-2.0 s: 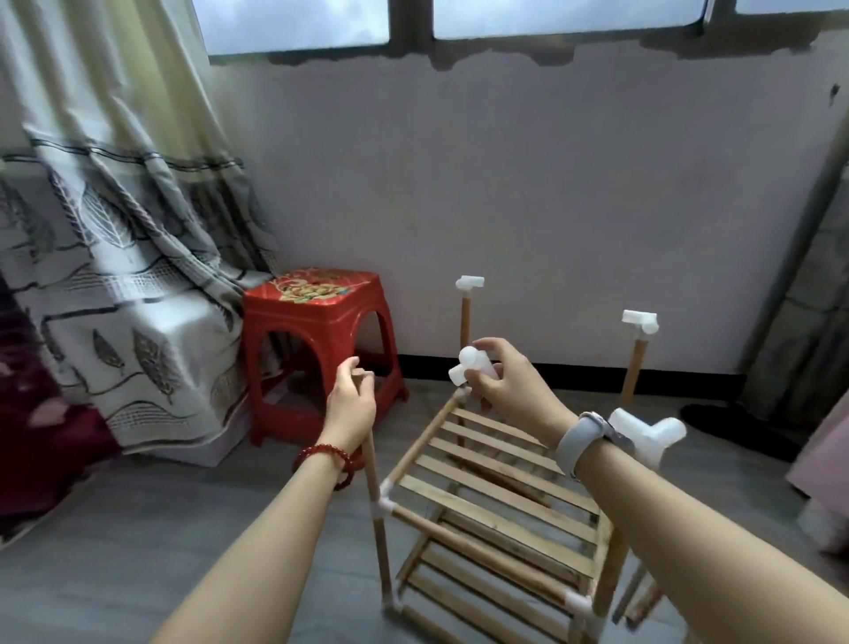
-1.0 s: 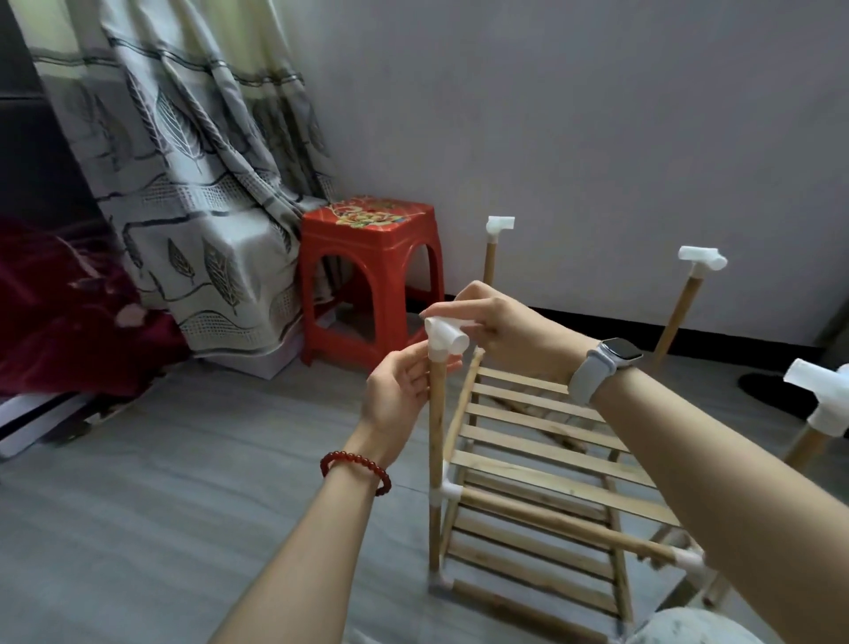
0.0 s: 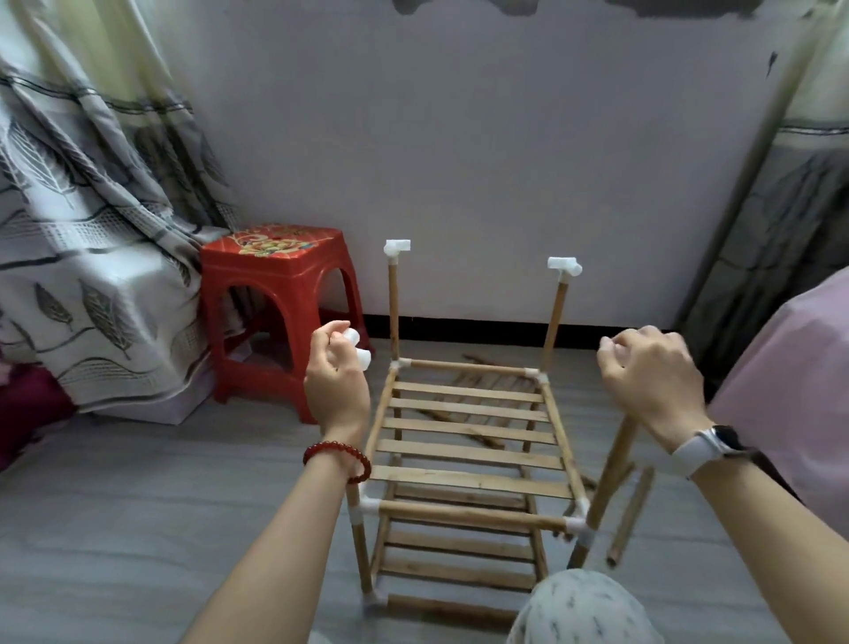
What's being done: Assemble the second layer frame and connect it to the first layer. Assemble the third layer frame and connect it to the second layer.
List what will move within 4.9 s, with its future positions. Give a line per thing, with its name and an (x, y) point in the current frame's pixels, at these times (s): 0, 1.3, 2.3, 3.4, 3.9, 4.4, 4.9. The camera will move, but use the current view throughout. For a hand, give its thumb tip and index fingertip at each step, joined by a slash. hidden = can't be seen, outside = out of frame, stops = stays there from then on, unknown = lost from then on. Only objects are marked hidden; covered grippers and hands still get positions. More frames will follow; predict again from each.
white plastic corner connector: (356, 349) (346, 356) (157, 356) stops
wooden rack frame: (467, 445) (466, 448) (428, 441) (287, 447) stops
slatted wooden shelf panel: (478, 405) (478, 405) (478, 405) (478, 405) (478, 405) (512, 391) (582, 350)
left hand: (332, 336)/(351, 327) (350, 338)/(352, 364) (311, 482)/(312, 489) (522, 498)/(516, 487) (491, 492)/(473, 466) (480, 504)/(465, 476) (519, 435)/(511, 397)
right hand: (607, 344)/(612, 362) (656, 357)/(641, 412) (531, 487)/(532, 493) (536, 482)/(527, 483) (517, 459)/(512, 448) (496, 461)/(492, 455) (559, 411)/(554, 414)

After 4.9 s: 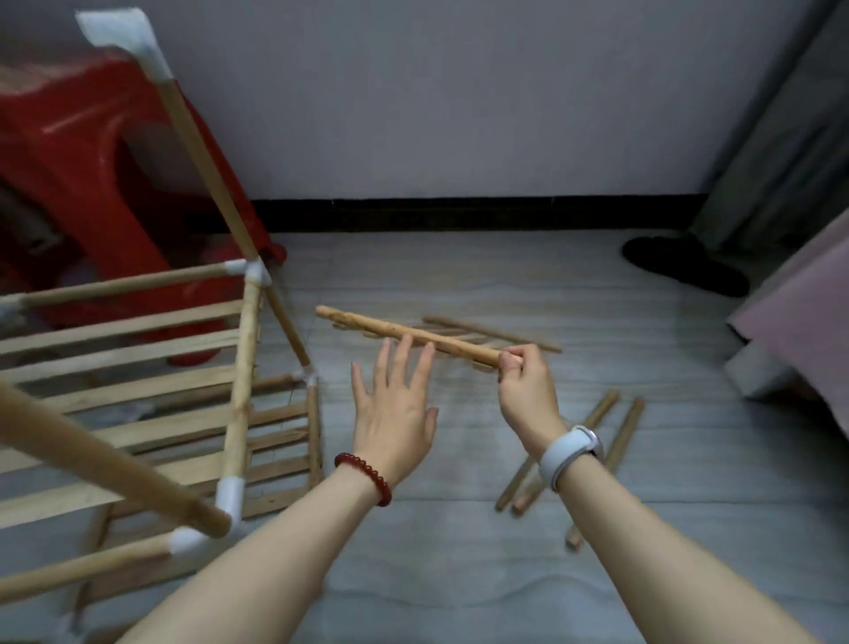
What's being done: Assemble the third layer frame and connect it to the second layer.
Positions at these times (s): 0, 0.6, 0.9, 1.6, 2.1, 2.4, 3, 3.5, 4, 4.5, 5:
wooden rack frame: (139, 398) (139, 398) (139, 398) (139, 398) (139, 398) (139, 398) (139, 398) (131, 430) hidden hidden hidden
slatted wooden shelf panel: (444, 339) (514, 183) hidden hidden hidden hidden outside outside outside hidden hidden
left hand: (435, 395)/(422, 332) (439, 135)/outside unknown
right hand: (506, 351)/(498, 354) outside unknown

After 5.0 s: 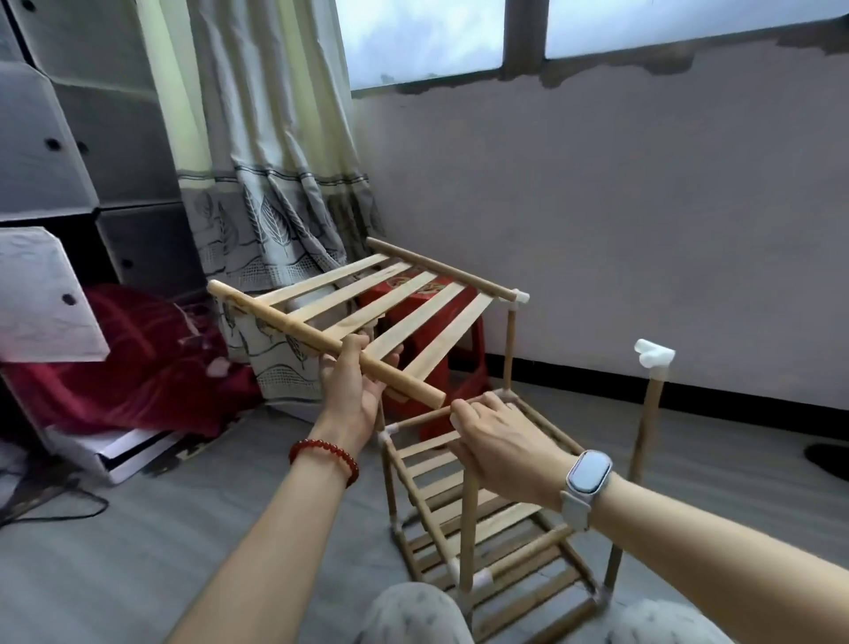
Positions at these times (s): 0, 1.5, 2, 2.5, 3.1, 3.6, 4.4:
white plastic corner connector: hidden (684, 405) (699, 408) hidden hidden (711, 402) (699, 395)
wooden rack frame: (484, 511) (542, 458) (542, 452) (539, 445) (557, 460) (566, 466) (571, 462)
slatted wooden shelf panel: (378, 312) (560, 300) (570, 311) (562, 330) (567, 333) (573, 329) (576, 330)
left hand: (369, 335)/(361, 331) (583, 347)/(561, 338) (598, 350)/(587, 344) (590, 362)/(581, 369) (629, 400)/(636, 377) (632, 400)/(653, 383) (656, 401)/(660, 387)
right hand: (452, 435)/(458, 423) (692, 376)/(677, 382) (704, 379)/(689, 379) (638, 401)/(654, 393) (649, 408)/(662, 399) (698, 380)/(687, 383) (699, 364)/(682, 382)

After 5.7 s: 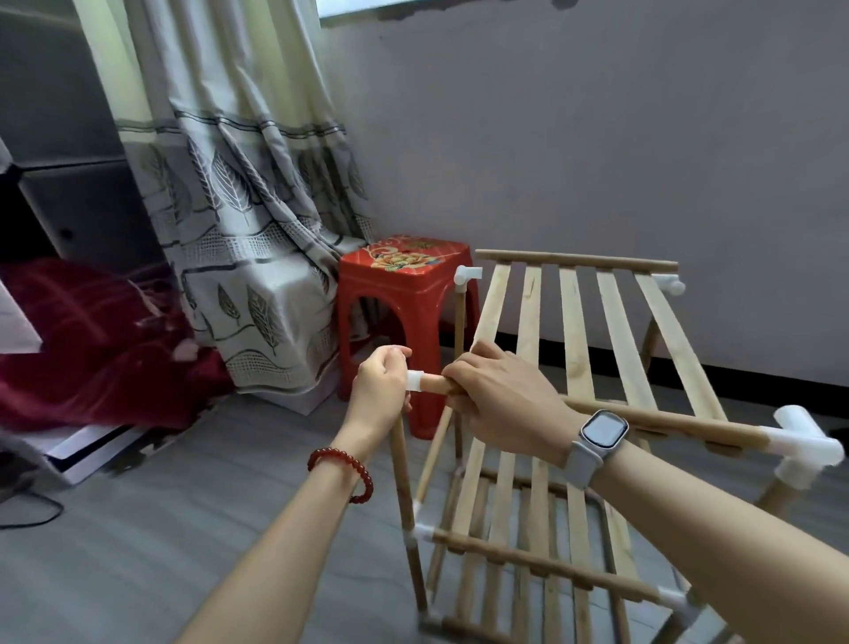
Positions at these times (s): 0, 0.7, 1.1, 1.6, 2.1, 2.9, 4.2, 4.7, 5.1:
wooden rack frame: (544, 498) (549, 509) (550, 513) (613, 547) (637, 547) (632, 474) (616, 553) (622, 550) (609, 552)
slatted wooden shelf panel: (584, 339) (590, 340) (581, 344) (619, 350) (662, 354) (642, 319) (612, 346) (609, 348) (603, 349)
left hand: (392, 348)/(412, 352) (433, 370)/(435, 390) (440, 372)/(439, 391) (576, 431)/(558, 475) outside/(778, 478) (499, 346)/(504, 330) (689, 454)/(708, 434) (710, 453)/(722, 432) (696, 467)/(713, 451)
right hand: (444, 385)/(439, 376) (479, 404)/(494, 388) (481, 429)/(500, 415) (638, 414)/(621, 407) (798, 429)/outside (604, 369)/(593, 334) (787, 444)/(754, 478) (799, 446)/(769, 479) (815, 446)/(788, 478)

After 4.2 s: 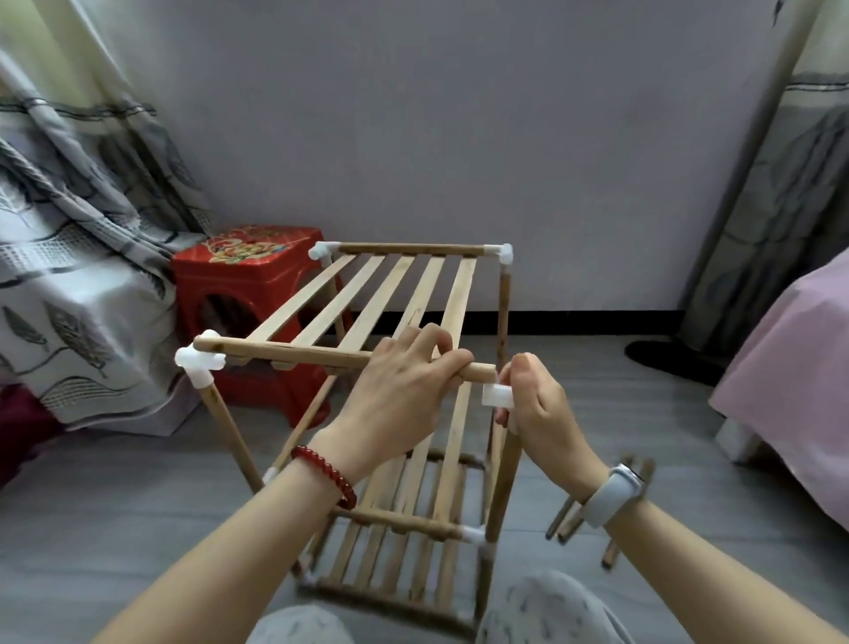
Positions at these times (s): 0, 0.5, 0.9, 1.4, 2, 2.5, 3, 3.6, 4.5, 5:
wooden rack frame: (405, 471) (409, 466) (402, 471) (407, 473) (413, 467) (413, 462) (405, 475) (400, 469) (398, 448) (370, 452)
slatted wooden shelf panel: (385, 301) (382, 305) (381, 307) (387, 311) (377, 313) (359, 318) (351, 324) (344, 324) (369, 314) (336, 309)
left hand: (451, 378)/(464, 360) (462, 374)/(473, 356) (459, 387)/(472, 372) (485, 382)/(498, 366) (191, 350)/(189, 336) (190, 339)/(220, 344) (195, 353)/(239, 363) (238, 384)/(244, 396) (224, 360)/(248, 365) (191, 342)/(200, 342)
right hand: (513, 355)/(499, 386) (525, 355)/(507, 384) (535, 353)/(518, 380) (524, 350)/(508, 379) (274, 356)/(275, 340) (245, 366)/(240, 357) (237, 380)/(247, 377) (329, 357)/(353, 389) (543, 313)/(528, 321) (457, 327)/(444, 338)

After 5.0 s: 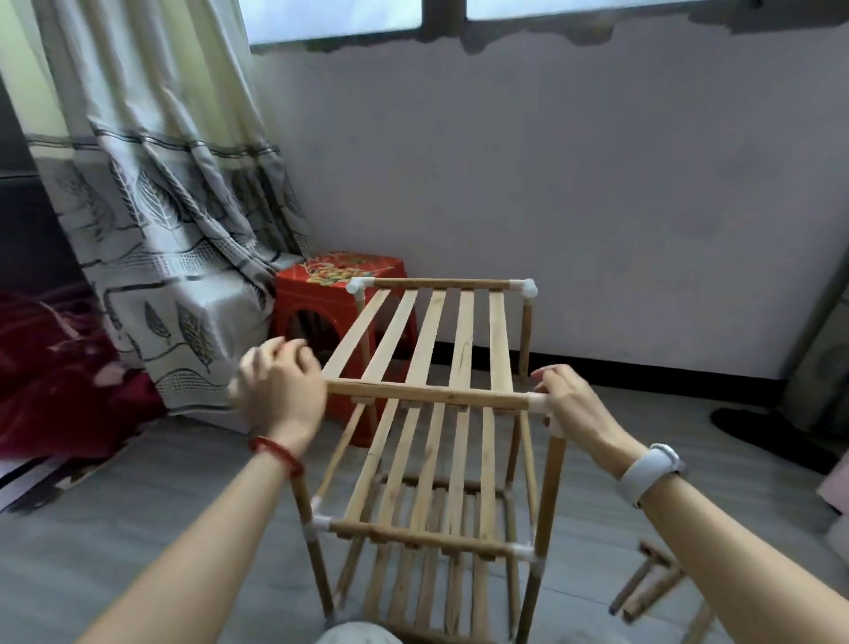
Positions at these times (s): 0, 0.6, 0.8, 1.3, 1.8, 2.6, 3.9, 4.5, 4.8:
wooden rack frame: (431, 478) (408, 490) (400, 463) (365, 454) (341, 460) (345, 458) (358, 465) (358, 465) (376, 443)
slatted wooden shelf panel: (431, 336) (372, 344) (370, 332) (329, 327) (339, 329) (345, 329) hidden (357, 326) (357, 326)
wooden rod: (700, 621) (700, 621) (700, 621) (700, 621) (700, 621) (700, 621) (707, 593) (551, 400) (382, 381)
left hand: (303, 351)/(308, 351) (430, 431)/(414, 432) (329, 418)/(325, 418) (337, 404)/(338, 378) (482, 350)/(469, 330) (480, 376)/(474, 343) (549, 596)/(543, 575) (498, 439)/(502, 423) (249, 378)/(253, 360)
right hand: (543, 366)/(527, 375) (510, 366)/(498, 344) (537, 362)/(529, 327) (467, 368)/(462, 381) (471, 448)/(469, 445) (472, 460)/(460, 451) (682, 618)/(691, 633) (535, 404)/(531, 391) (395, 382)/(383, 356)

